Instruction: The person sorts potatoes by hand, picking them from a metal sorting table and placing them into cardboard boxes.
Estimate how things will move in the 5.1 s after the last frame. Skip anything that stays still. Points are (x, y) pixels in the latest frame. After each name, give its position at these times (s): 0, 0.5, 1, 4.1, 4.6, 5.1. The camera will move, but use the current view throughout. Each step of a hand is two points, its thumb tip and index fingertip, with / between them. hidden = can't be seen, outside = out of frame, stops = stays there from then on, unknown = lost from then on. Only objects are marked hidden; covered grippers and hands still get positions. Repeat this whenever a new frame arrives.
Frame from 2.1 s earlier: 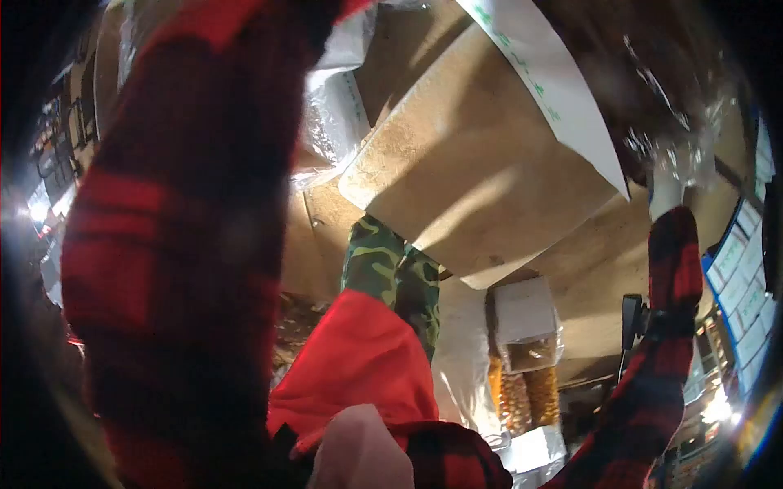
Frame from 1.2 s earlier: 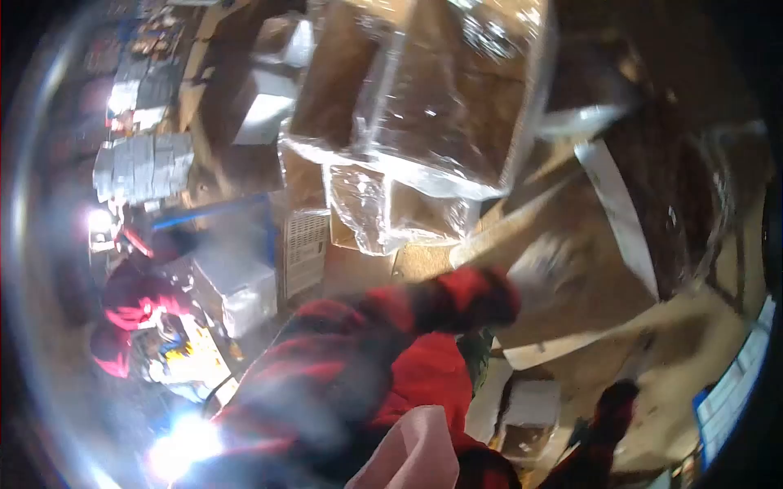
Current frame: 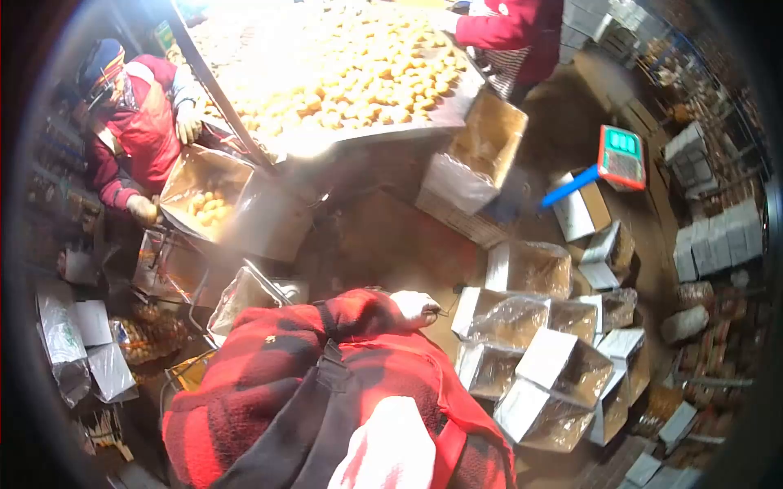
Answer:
handful of potatoes: hidden hidden hidden (306, 131) (183, 183) hidden
left hand: (432, 318)/(436, 310) (414, 191)/(417, 181) (376, 114)/(376, 108) (294, 120)/(310, 117) (183, 181)/(170, 183) (201, 179)/(193, 176)
right hand: (502, 398)/(500, 396) (475, 243)/(478, 235) (400, 135)/(401, 117) (331, 85)/(319, 107) (240, 162)/(228, 159) (337, 122)/(337, 130)

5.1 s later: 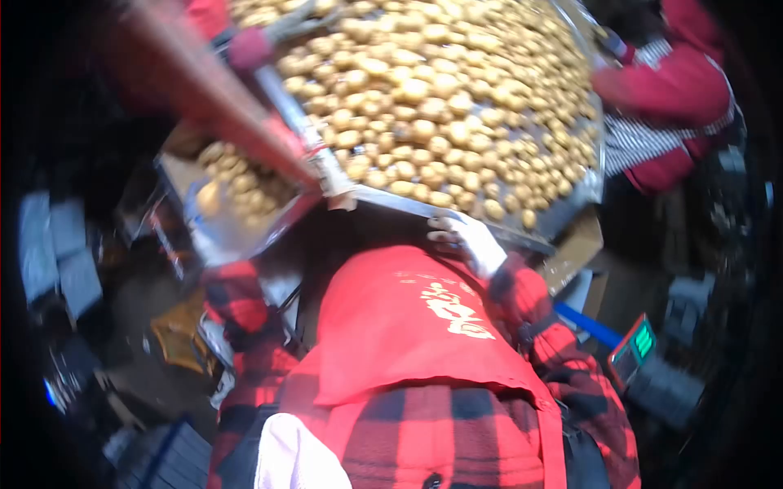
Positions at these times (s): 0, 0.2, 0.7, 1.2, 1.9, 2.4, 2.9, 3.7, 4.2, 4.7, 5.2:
handful of large potatoes: hidden hidden hidden (424, 183) (389, 180) (406, 161) (411, 155) (428, 186) (272, 268) hidden hidden
handful of potatoes: hidden hidden hidden hidden hidden hidden (433, 36) (378, 29) (317, 223) hidden hidden
left hand: (223, 191)/(211, 179) (257, 189)/(248, 177) (389, 194)/(400, 195) (425, 166)/(434, 157) (369, 155)/(398, 144) (383, 133)/(419, 123) (375, 132)/(412, 115) (412, 168)/(437, 158) (288, 250)/(277, 238) (278, 233)/(293, 222) (459, 193)/(459, 151)
right hand: (445, 219)/(435, 212) (441, 213)/(437, 197) (458, 108)/(450, 84) (438, 119)/(425, 102) (437, 80)/(427, 73) (419, 62)/(406, 40) (430, 41)/(422, 27) (376, 38)/(368, 27) (320, 239)/(299, 230) (468, 168)/(474, 136) (471, 143)/(500, 110)

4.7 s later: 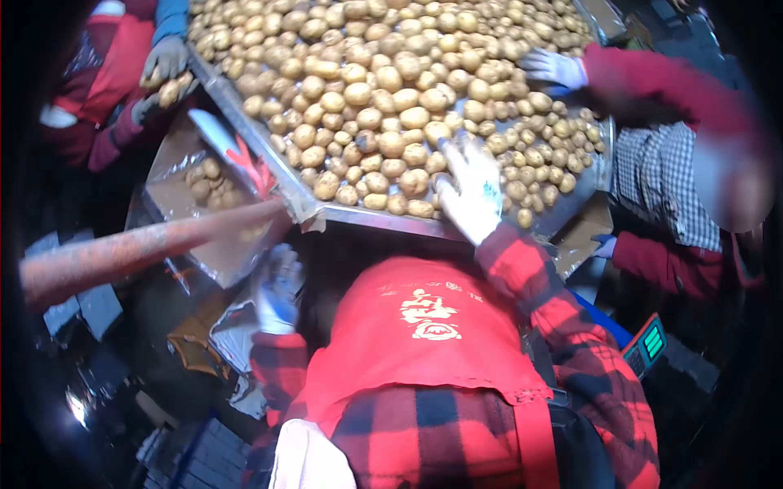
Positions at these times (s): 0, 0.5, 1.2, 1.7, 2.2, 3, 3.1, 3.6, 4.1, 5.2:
handful of oblong potatoes: hidden hidden hidden hidden hidden hidden hidden (518, 181) (491, 245) (256, 281)
left hand: (259, 263)/(273, 248) (438, 203)/(432, 158) (428, 47)/(453, 11) (479, 28)/(496, 9) (480, 144)/(492, 121) (456, 187)/(467, 165) (457, 195)/(469, 175) (515, 163)/(523, 165) (503, 223)/(508, 217) (256, 255)/(254, 237)
right hand: (441, 180)/(445, 142) (446, 149)/(477, 106) (449, 9)/outside (539, 63)/(560, 59) (459, 203)/(458, 186) (562, 143)/(561, 125) (559, 136)/(554, 122) (537, 173)/(534, 150) (571, 127)/(563, 120) (456, 193)/(461, 164)

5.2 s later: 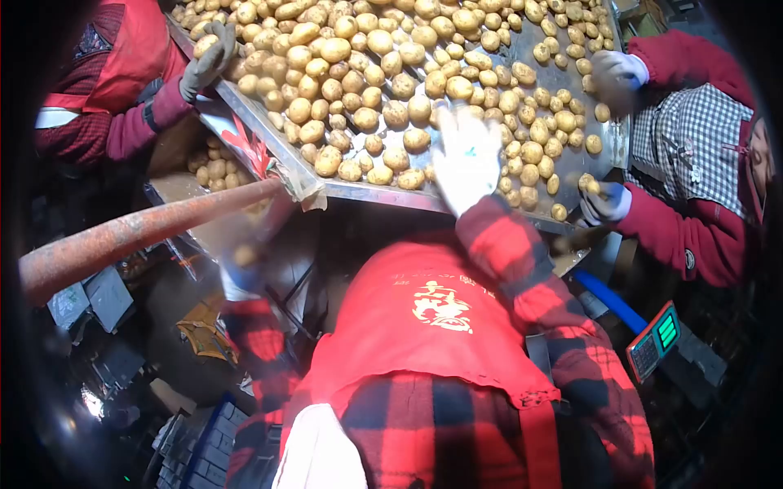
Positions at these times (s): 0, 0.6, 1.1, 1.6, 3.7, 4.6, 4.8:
handful of oblong potatoes: (245, 254) (403, 199) (394, 203) (337, 249) (369, 207) (175, 301) (125, 244)
handful of potatoes: hidden hidden hidden hidden (443, 159) (157, 236) hidden
left hand: (243, 229)/(243, 212) (396, 166)/(419, 160) (379, 181)/(401, 175) (309, 231)/(332, 212) (325, 186)/(365, 163) (170, 317)/(164, 297) (121, 261)/(129, 241)
right hand: (436, 147)/(437, 115) (470, 111)/(451, 89) (442, 151)/(445, 145) (435, 191)/(441, 165) (453, 138)/(430, 124) (160, 250)/(164, 239) (237, 227)/(246, 209)

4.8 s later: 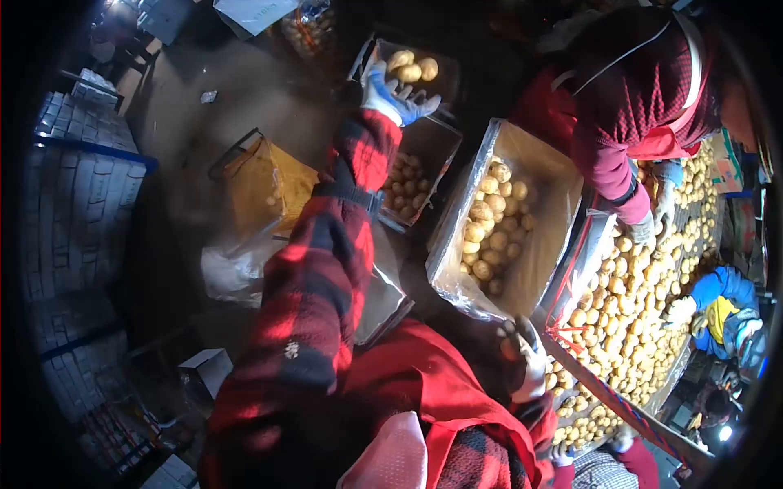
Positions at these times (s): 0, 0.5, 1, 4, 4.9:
left hand: (387, 63)/(408, 69) (394, 263)/(409, 255) (421, 277)/(427, 266) (485, 250)/(471, 243) (534, 382)/(536, 377)
right hand: (519, 333)/(518, 314) (427, 309)/(431, 271) (486, 407)/(499, 391) (524, 397)/(546, 387) (548, 417)/(563, 404)

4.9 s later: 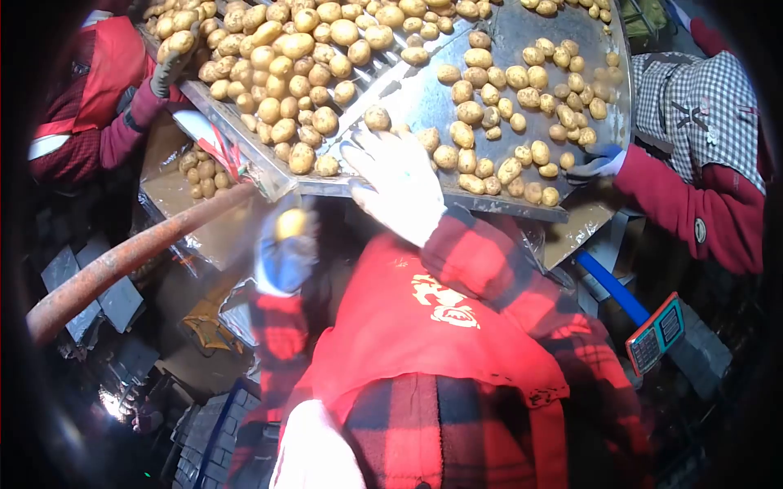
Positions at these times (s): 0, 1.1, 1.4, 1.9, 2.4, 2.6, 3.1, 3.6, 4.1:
handful of small potatoes: hidden hidden hidden hidden hidden (399, 121) (384, 134) (404, 129) (388, 129)
left hand: (274, 212)/(293, 192) (381, 1)/outside (399, 25)/outside (388, 105)/(391, 85) (414, 104)/(434, 100) (377, 98)/(400, 92) (398, 133)/(397, 95) (393, 90)/(416, 85) (375, 97)/(396, 83)
right hand: (349, 193)/(342, 157) outside (401, 34)/(405, 5) (440, 44)/(432, 24) (433, 26)/(433, 13) (420, 97)/(404, 75) (436, 65)/(424, 41) (434, 79)/(426, 66) (424, 69)/(415, 48)

